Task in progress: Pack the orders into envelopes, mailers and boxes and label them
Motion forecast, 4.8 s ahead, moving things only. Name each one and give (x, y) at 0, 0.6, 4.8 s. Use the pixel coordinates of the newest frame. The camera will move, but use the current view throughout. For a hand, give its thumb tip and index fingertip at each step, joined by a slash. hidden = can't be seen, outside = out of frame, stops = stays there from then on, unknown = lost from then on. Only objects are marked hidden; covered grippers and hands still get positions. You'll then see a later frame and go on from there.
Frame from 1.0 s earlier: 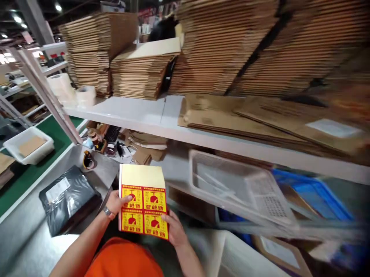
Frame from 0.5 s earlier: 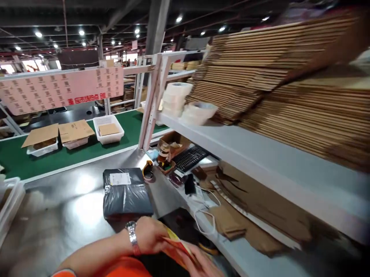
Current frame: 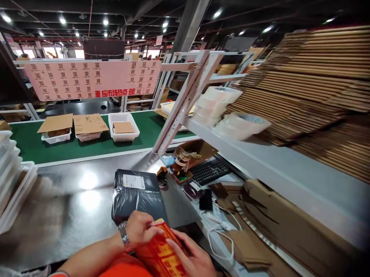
sheet of red and yellow fragile stickers: (162, 252) (150, 255) outside
left hand: (162, 231)/(146, 232) (143, 222)/(129, 230) (137, 246)/(134, 238)

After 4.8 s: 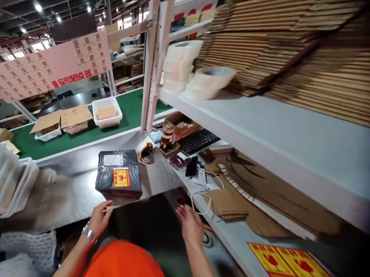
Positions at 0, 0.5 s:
left hand: (112, 208)/(114, 203) (94, 203)/(99, 200)

